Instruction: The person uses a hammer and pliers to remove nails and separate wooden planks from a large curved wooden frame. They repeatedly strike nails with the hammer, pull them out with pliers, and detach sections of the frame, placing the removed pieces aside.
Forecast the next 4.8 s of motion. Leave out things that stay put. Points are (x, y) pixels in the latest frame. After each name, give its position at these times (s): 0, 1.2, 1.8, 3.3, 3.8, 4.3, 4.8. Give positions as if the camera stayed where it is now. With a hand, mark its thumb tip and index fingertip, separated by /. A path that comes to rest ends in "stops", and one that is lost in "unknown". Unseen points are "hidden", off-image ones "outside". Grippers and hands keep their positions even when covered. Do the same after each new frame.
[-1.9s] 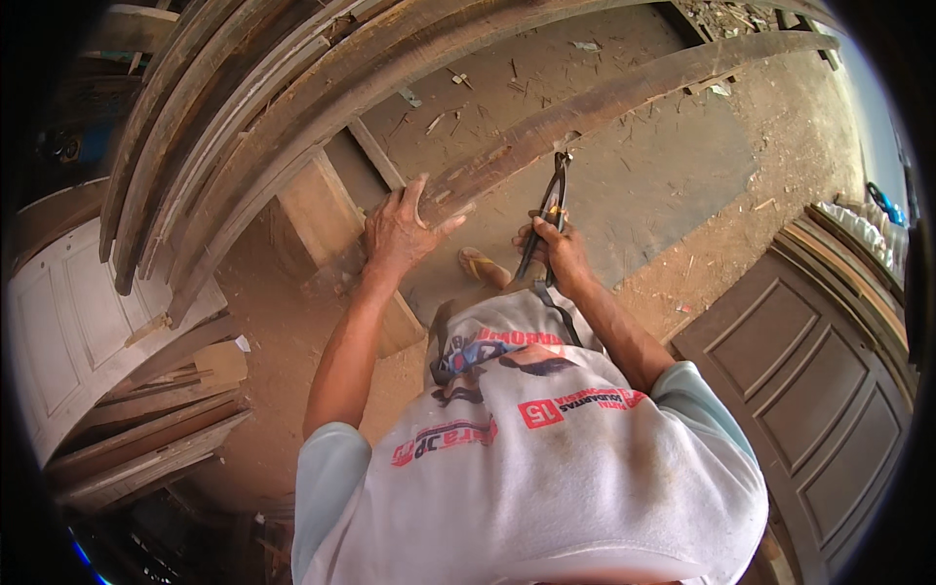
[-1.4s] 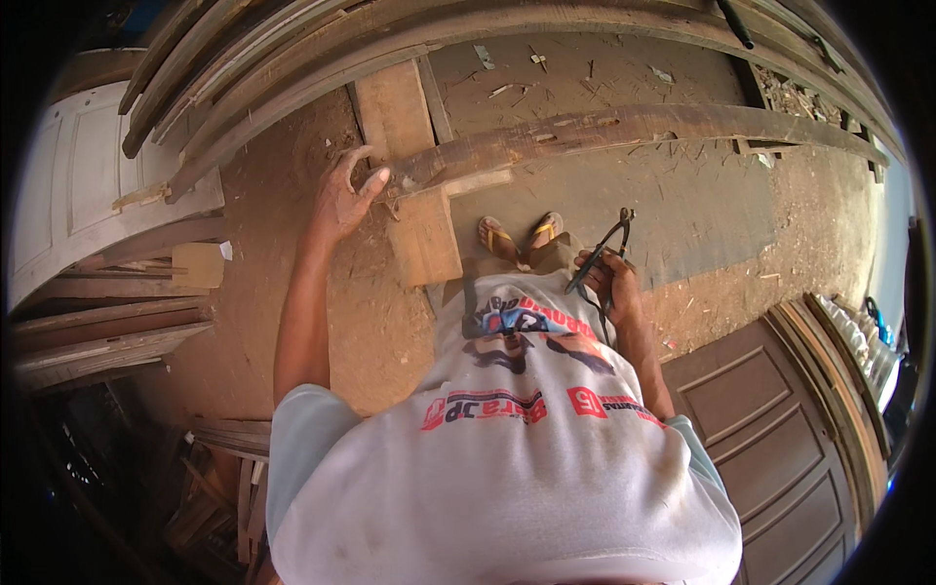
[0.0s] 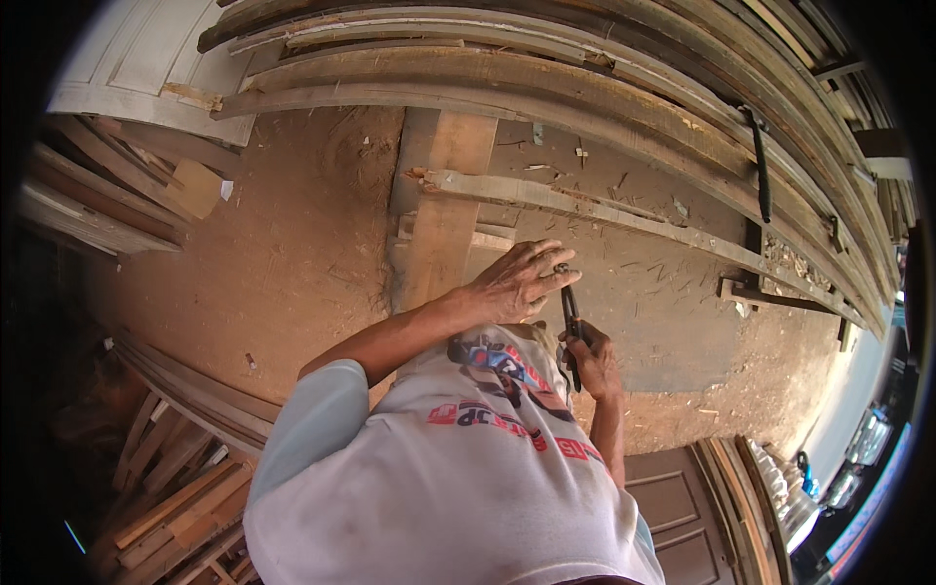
black metal pincer pliers: (572, 322) (426, 219) (427, 215) (499, 194) (505, 205) (525, 192) (524, 210)
left hand: (544, 298)/(572, 273) (431, 235)/(436, 213) (432, 242)/(438, 210) (535, 206)/(536, 199) (543, 213)/(536, 207) (458, 212)/(452, 153) (470, 219)/(470, 188)
right hand: (570, 338)/(565, 340) (390, 260)/(394, 231) (381, 298)/(379, 271) (507, 201)/(520, 190) (525, 205)/(527, 184) (554, 189)/(567, 186) (555, 203)/(566, 191)

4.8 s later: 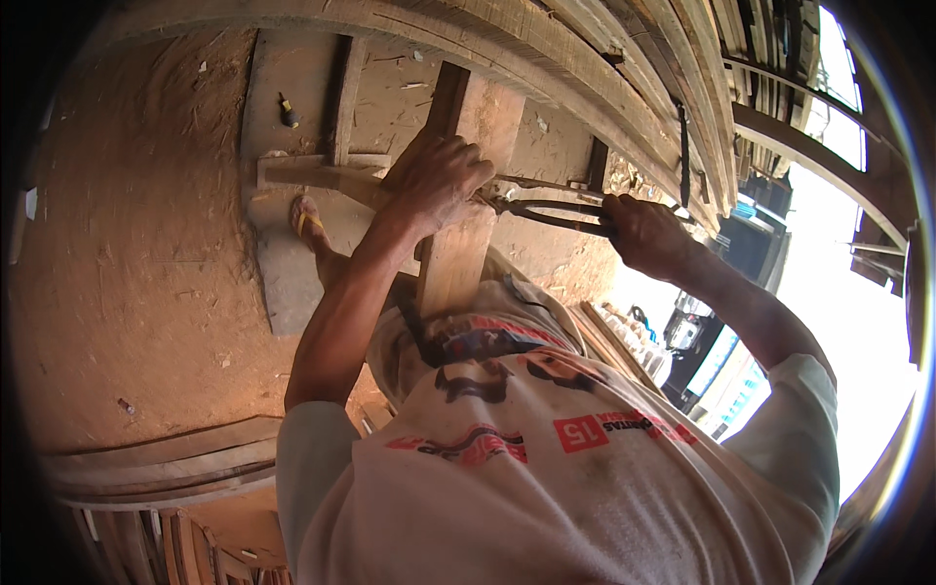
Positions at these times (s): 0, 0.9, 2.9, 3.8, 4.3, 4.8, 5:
black metal pincer pliers: (559, 215) (562, 200) (548, 219) (533, 262) (601, 219) (649, 96) (650, 95)
left hand: (478, 209)/(483, 174) (484, 197)/(490, 168) (469, 203)/(475, 168) (468, 198)/(464, 161) (454, 189)/(452, 153) (456, 197)/(432, 123) (456, 206)/(428, 131)
right hand: (604, 223)/(612, 213) (604, 208)/(606, 200) (596, 246)/(599, 239) (525, 291)/(509, 276) (587, 236)/(572, 212) (624, 122)/(636, 103) (660, 141)/(678, 133)

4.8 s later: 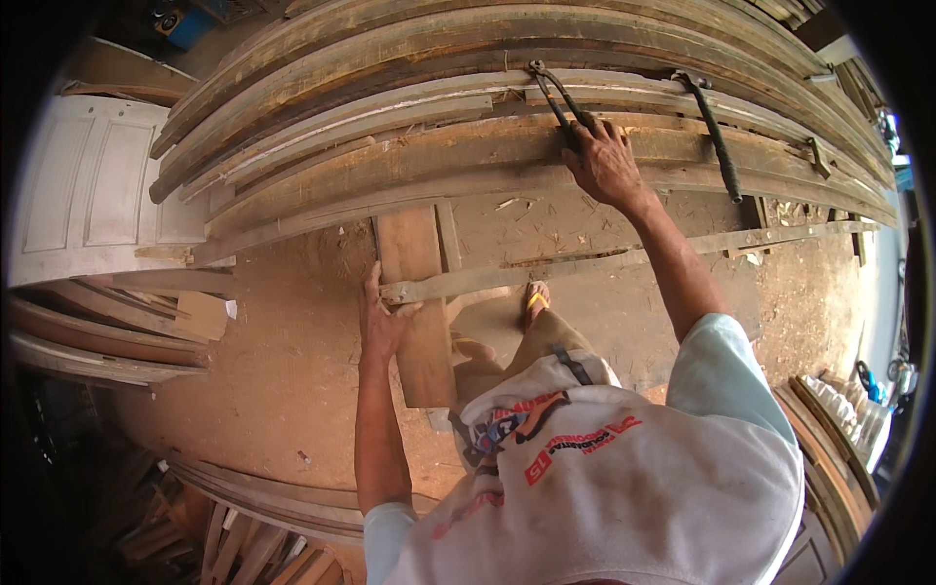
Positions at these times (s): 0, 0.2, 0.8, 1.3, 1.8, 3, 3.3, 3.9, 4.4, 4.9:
black-handled claw hammer: (715, 135) (715, 135) (709, 123) (705, 154) (509, 237) (314, 288) (305, 297) (272, 353) (391, 340) (372, 313)
left hand: (424, 304)/(376, 260) (424, 311)/(379, 266) (425, 300)/(382, 262) (421, 302)/(382, 261) (429, 293)/(382, 258) (436, 292)/(383, 255) (467, 302)/(429, 301) (476, 253)/(467, 263) (471, 262)/(463, 264) (495, 291)/(488, 287)
right hand: (564, 152)/(575, 121) (640, 136)/(658, 107) (712, 139)/(711, 140) (764, 176)/(713, 162) (520, 246)/(513, 208) (274, 273)/(269, 249) (247, 273)/(261, 251) (241, 371)/(243, 356) (409, 351)/(418, 334) (376, 370)/(353, 356)

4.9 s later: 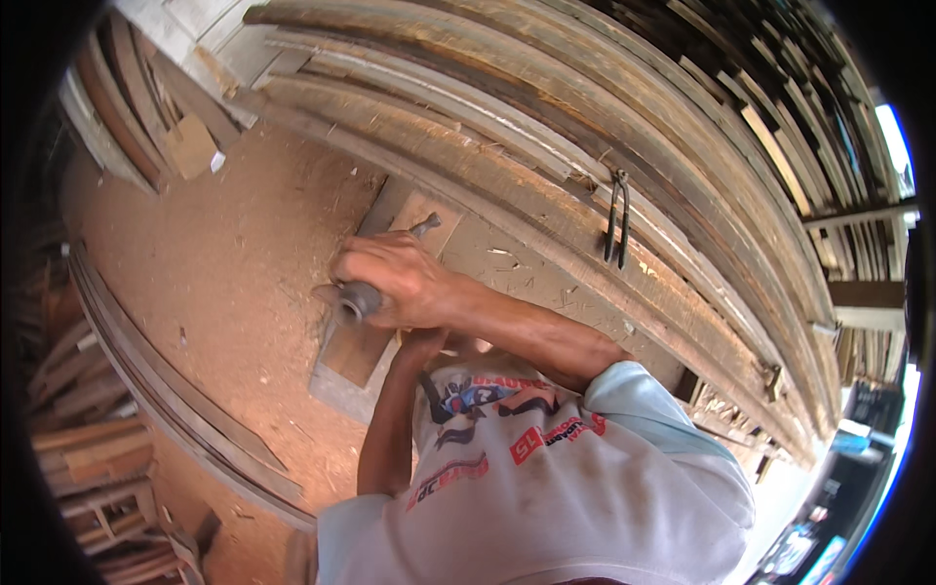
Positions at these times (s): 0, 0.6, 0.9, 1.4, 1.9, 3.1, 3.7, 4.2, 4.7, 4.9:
black-handled claw hammer: (388, 266) (578, 354) (512, 365) (449, 308) (438, 295) (422, 342) (363, 271) (302, 228) (312, 230) (384, 249)
long wooden plank with a splintered end: (582, 337) (582, 337) (582, 337) (582, 337) (582, 337) (597, 346) (600, 328) (602, 350) stops
left hand: (458, 318)/(452, 310) (454, 269)/(468, 258) (461, 268)/(462, 262) (352, 271)/(347, 227) (390, 272)/(387, 241) (393, 278)/(387, 232) (416, 288)/(400, 230) (421, 281)/(404, 229) (416, 274)/(395, 236) (420, 274)/(412, 252)
right hand: (350, 313)/(347, 288) (712, 368)/(601, 367) (569, 428)/(544, 375) (443, 372)/(467, 374) (430, 353)/(461, 356) (447, 395)/(444, 324) (335, 233)/(367, 225) (247, 212)/(273, 192) (258, 196)/(284, 191) (395, 183)/(412, 189)

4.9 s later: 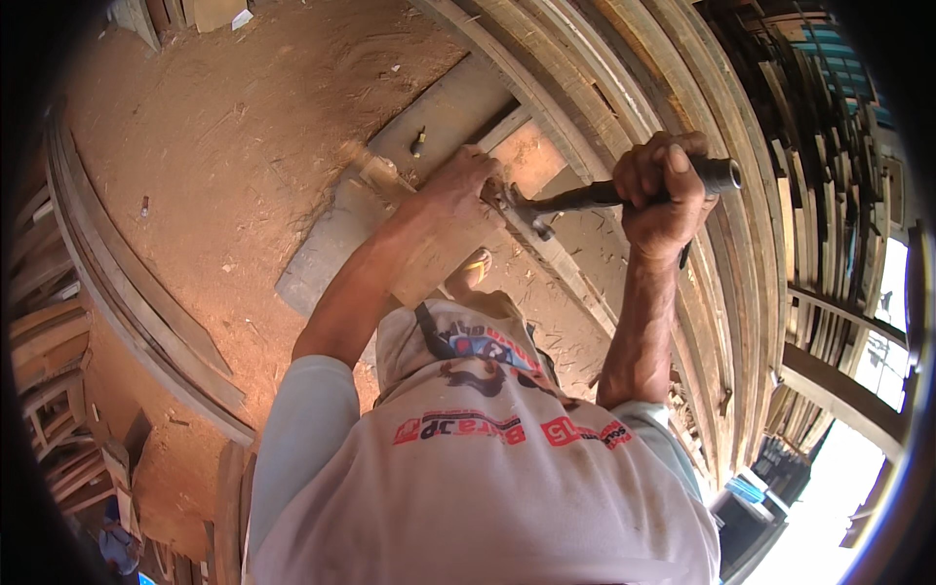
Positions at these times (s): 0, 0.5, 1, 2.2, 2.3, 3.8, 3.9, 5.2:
black-handled claw hammer: (607, 195) (615, 203) (555, 121) (644, 240) (650, 234) (650, 440) (647, 440) (706, 471)
left hand: (492, 201)/(495, 177) (494, 223)/(495, 174) (488, 223)/(498, 181) (489, 227)/(495, 188) (495, 232)/(502, 191) (566, 353)/(563, 334) (573, 353)/(573, 334) (687, 402)/(700, 386)
right hand: (670, 151)/(667, 160) (690, 180)/(676, 177) (564, 100)/(575, 117) (701, 183)/(689, 166) (717, 200)/(702, 184) (650, 429)/(646, 434) (647, 428)/(643, 434) (708, 472)/(703, 473)

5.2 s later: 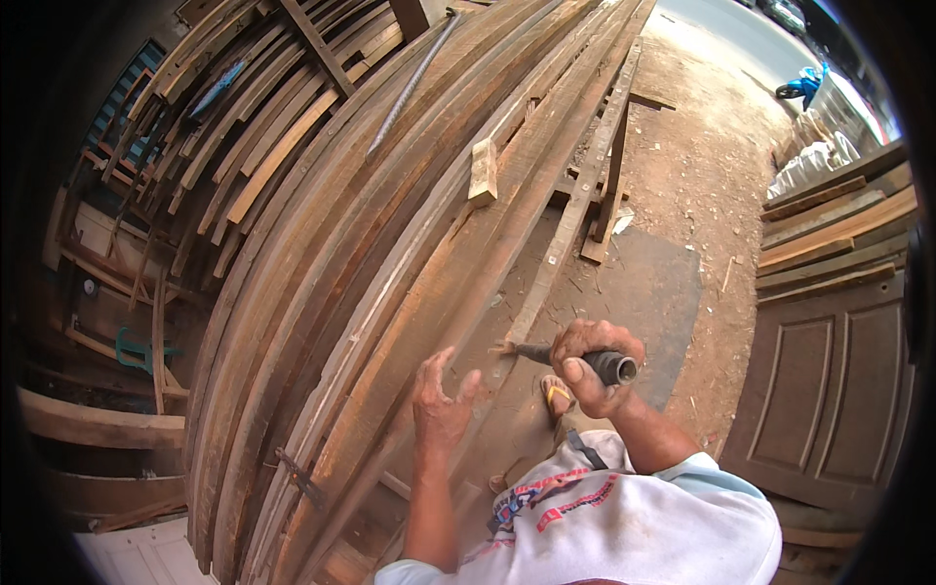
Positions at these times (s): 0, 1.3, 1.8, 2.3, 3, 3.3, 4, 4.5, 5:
black-handled claw hammer: (563, 358) (561, 391) (431, 526) (381, 554) outside outside outside outside outside
short pale wooden block: (483, 171) (441, 516) outside outside outside outside outside outside outside
left hand: (476, 375)/(448, 350) (491, 524)/(479, 504) outside outside outside outside outside (385, 584)/outside outside/(394, 578)
right hand: (559, 365)/(571, 364) (584, 358)/(588, 358) (404, 518)/(412, 503) (361, 563)/(362, 525) outside outside outside outside outside

